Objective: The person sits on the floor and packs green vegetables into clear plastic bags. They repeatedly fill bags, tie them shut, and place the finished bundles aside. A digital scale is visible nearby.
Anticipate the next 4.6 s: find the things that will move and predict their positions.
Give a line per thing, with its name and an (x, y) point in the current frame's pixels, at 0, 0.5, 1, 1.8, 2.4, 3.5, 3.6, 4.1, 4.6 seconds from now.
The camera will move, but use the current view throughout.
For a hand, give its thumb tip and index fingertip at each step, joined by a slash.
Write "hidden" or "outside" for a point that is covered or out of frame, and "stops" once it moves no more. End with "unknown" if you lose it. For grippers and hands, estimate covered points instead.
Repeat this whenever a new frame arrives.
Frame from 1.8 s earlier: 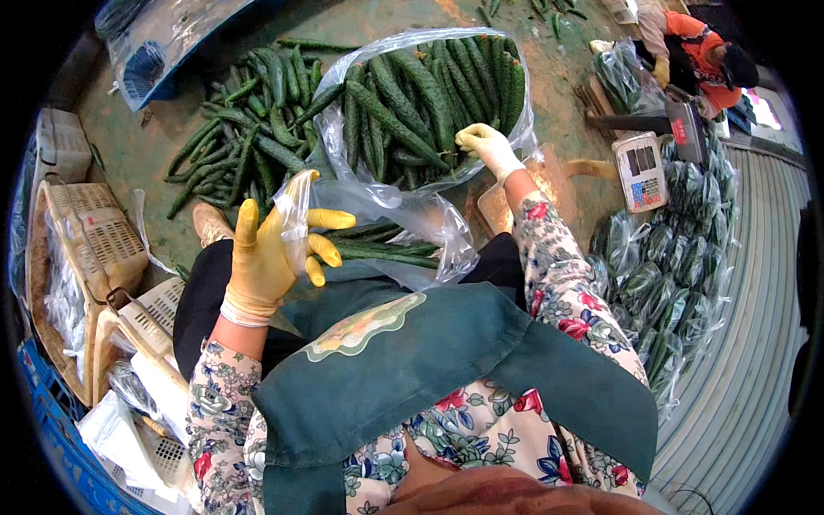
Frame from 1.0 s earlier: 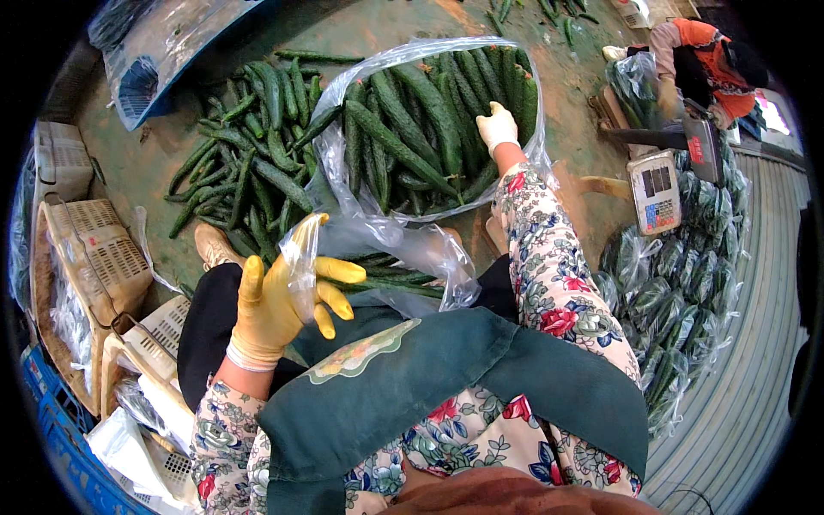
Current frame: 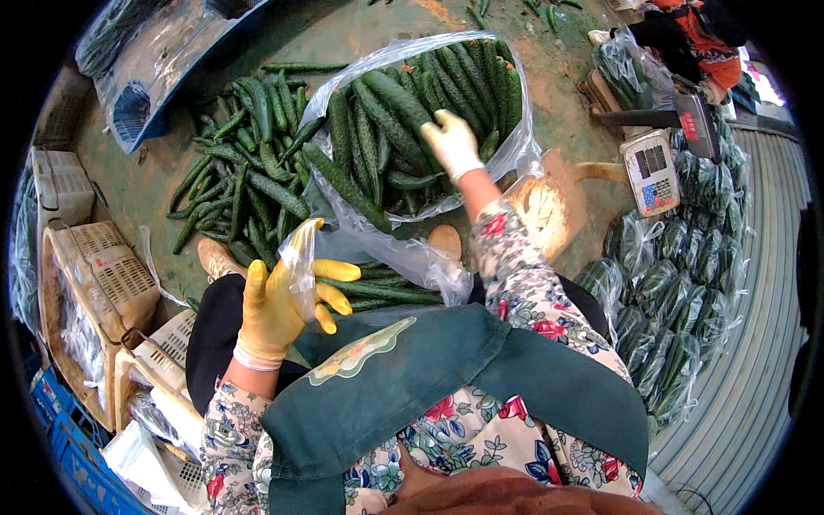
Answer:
small clear plastic bag: (386, 273) (383, 270) (387, 272) (376, 271) (381, 269) (381, 270) (383, 284) (357, 344) (339, 374)
pair of green cucumbers: (507, 93) (503, 83) (439, 150) (439, 103) (431, 118) hidden hidden hidden hidden
pair of dark cucumbers: hidden hidden hidden (489, 63) (489, 63) (509, 80) (520, 93) outside (351, 297)
left hand: (247, 262)/(318, 224) (244, 264)/(315, 226) (251, 259)/(321, 221) (245, 260)/(318, 223) (244, 264)/(319, 227) (236, 263)/(306, 220) (239, 268)/(306, 220) (211, 283)/(288, 249) (209, 343)/(299, 332)
right hand: (426, 128)/(442, 111) (493, 95)/(500, 85) (431, 154)/(437, 142) (432, 70)/(434, 67) (414, 124)/(425, 110) (494, 78)/(504, 66) (511, 74)/(520, 60) (422, 278)/(390, 220) (433, 247)/(437, 229)

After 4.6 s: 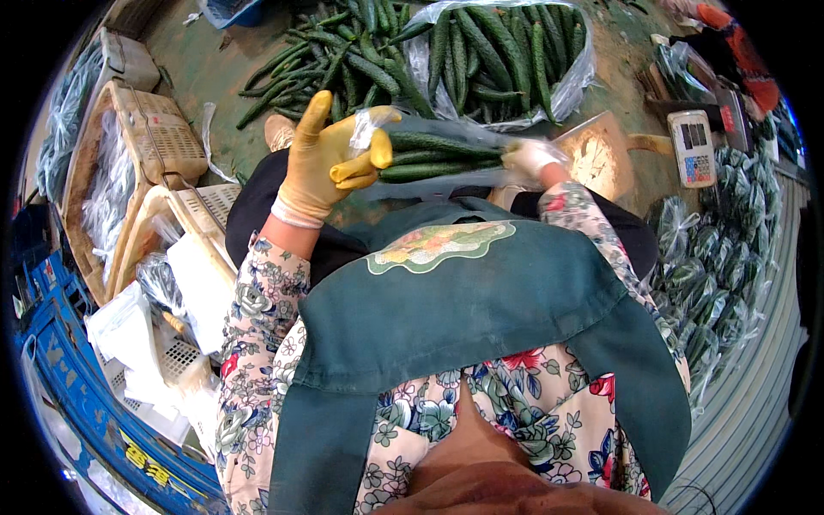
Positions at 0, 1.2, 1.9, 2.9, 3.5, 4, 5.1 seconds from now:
small clear plastic bag: (444, 160) (619, 185) (615, 195) (626, 175) (617, 138) stops
slender light green cucumber: (543, 70) (543, 70) (543, 70) (543, 70) (543, 62) (514, 47) (523, 60)
left hand: (328, 86)/(417, 114) (670, 134)/(658, 146) (638, 157)/(619, 165) (453, 115)/(456, 129) (432, 88)/(442, 98) (444, 93)/(454, 103) (446, 101)/(455, 113)
right hand: (508, 156)/(512, 145) (654, 235)/(648, 231) (656, 231)/(651, 219) (664, 144)/(663, 127) (534, 80)/(544, 78) (511, 60)/(517, 58) (537, 73)/(556, 71)

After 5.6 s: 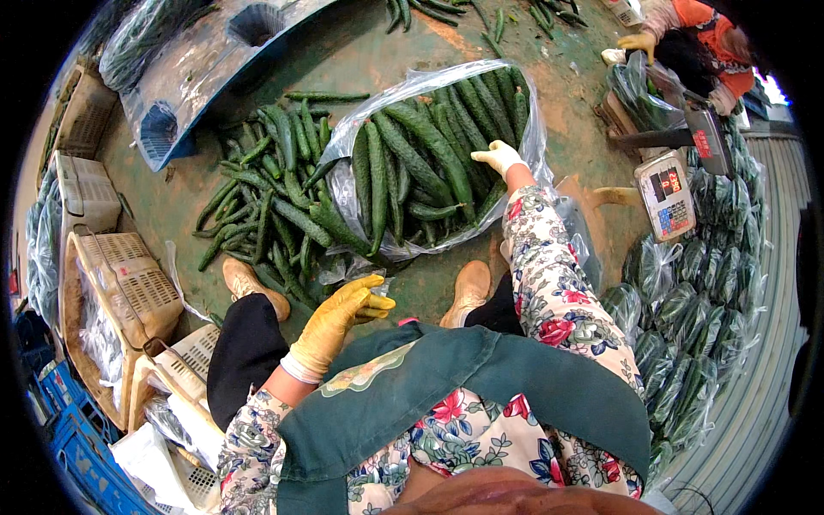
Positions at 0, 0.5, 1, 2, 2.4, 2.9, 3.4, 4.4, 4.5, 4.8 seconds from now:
long bumpy cucumber: (469, 126) (455, 124) (492, 87) (328, 238) (389, 188) stops
left hand: (362, 290)/(381, 280) (364, 287)/(382, 277) (358, 278)/(377, 263) (298, 250)/(317, 231) (296, 256)/(325, 224) (311, 261)/(340, 236) (321, 265)/(348, 245) stops
right hand: (472, 158)/(491, 145) (466, 155)/(473, 145) (490, 134)/(473, 126) (496, 167)/(488, 170) (493, 147)/(493, 137) (466, 149)/(468, 132) (440, 161)/(440, 157) (506, 138)/(508, 134) (522, 134)/(523, 127) (482, 133)/(501, 105)

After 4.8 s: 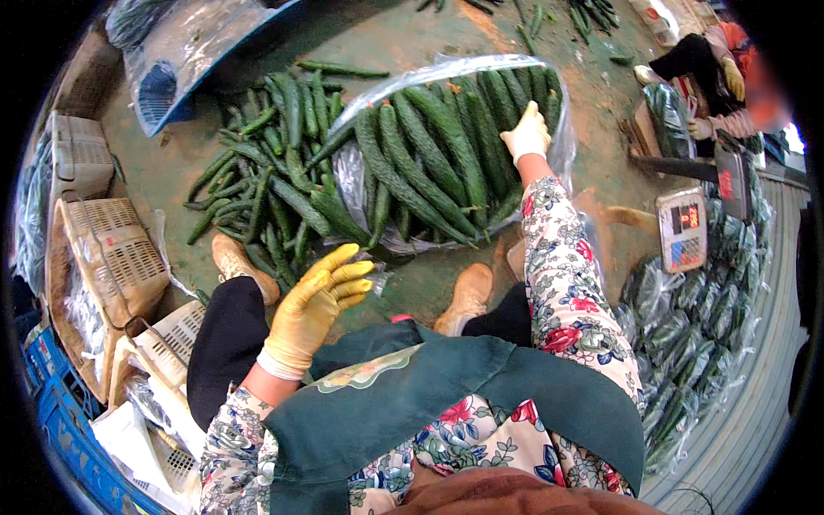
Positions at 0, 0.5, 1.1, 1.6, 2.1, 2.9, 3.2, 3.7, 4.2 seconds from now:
small clear plastic bag: (579, 245) (579, 245) (579, 245) (579, 245) (579, 245) (582, 307) (603, 341) (631, 368) (597, 325)
long straight cucumber: (539, 93) (544, 96) (534, 100) (345, 299) (355, 409) outside (690, 509) (637, 348) hidden
dark green cucumber: hidden (558, 89) (555, 92) (431, 216) (423, 168) hidden hidden hidden hidden
left hand: (322, 272)/(357, 250) (321, 272)/(357, 249) (318, 274)/(355, 248) (356, 267)/(379, 250) (379, 272)/(379, 261) (566, 303)/(543, 267) (640, 317)/(623, 318) (664, 349)/(635, 350) (655, 358)/(635, 346)
right hand: (508, 133)/(532, 107) (534, 115)/(546, 101) (518, 124)/(533, 107) (423, 162)/(410, 156) (436, 190)/(419, 188) (659, 419)/(675, 404) (634, 380)/(651, 364) (596, 305)/(604, 290) (600, 300)/(602, 286)

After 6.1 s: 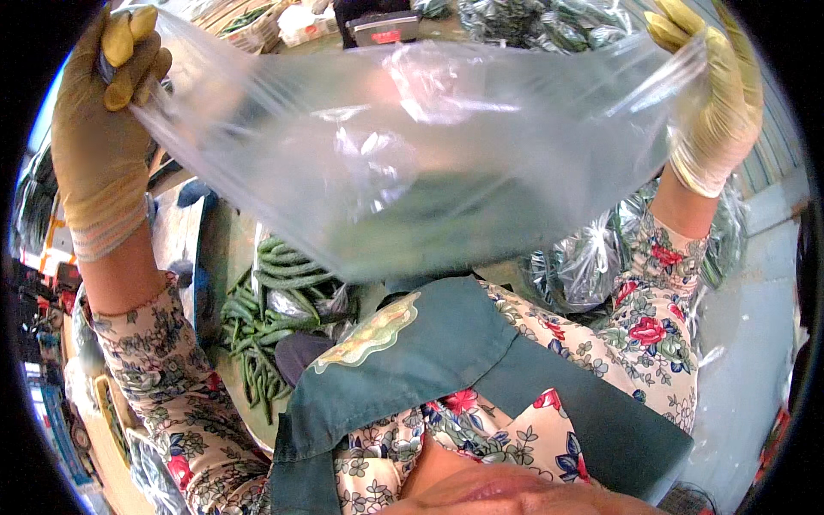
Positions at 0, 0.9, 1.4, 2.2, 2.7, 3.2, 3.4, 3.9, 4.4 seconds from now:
small clear plastic bag: (418, 180) (592, 311) (575, 300) (601, 327) (574, 308) (573, 331) (571, 347) (566, 315) (546, 305)
left hand: (114, 57)/(152, 2) (423, 172)/(432, 173) (513, 208)/(526, 205) (506, 136)/(537, 151) (534, 230)/(546, 210) (536, 218)/(538, 212) (551, 249)/(554, 244) (574, 241)/(642, 193) (556, 272)/(537, 260)

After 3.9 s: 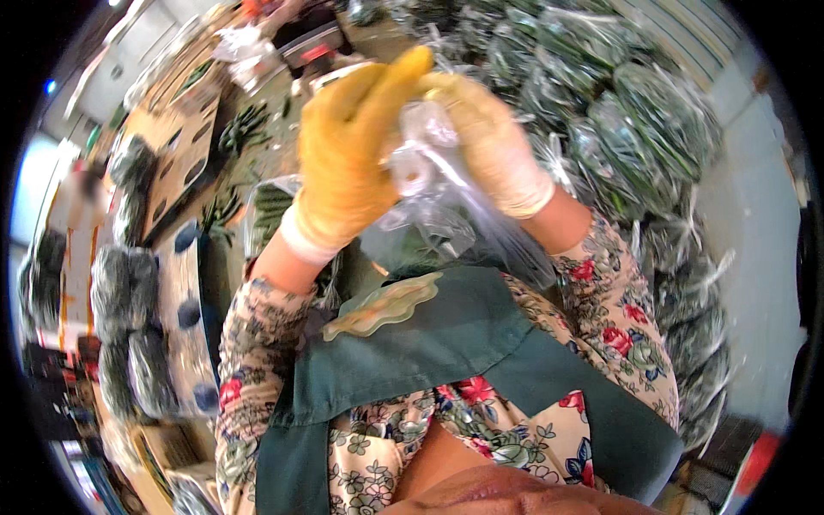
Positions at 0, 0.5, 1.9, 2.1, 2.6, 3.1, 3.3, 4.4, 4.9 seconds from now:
small clear plastic bag: (451, 219) (455, 230) (380, 224) (370, 229) (380, 214) (391, 207) (448, 201) (690, 230) hidden
left hand: (415, 141)/(424, 59) (438, 187)/(409, 180) (458, 193)/(474, 195) (457, 200)/(472, 206) (454, 199)/(449, 194) (414, 235)/(417, 240) (462, 215)/(468, 212) (286, 215)/(295, 229) (307, 237)/(317, 236)
right hand: (432, 104)/(405, 92) (460, 68)/(450, 56) (452, 204)/(449, 179) (468, 201)/(468, 177) (454, 154)/(440, 142) (453, 229)/(438, 183) (454, 237)/(452, 216) (714, 203)/(708, 206) (665, 203)/(657, 195)

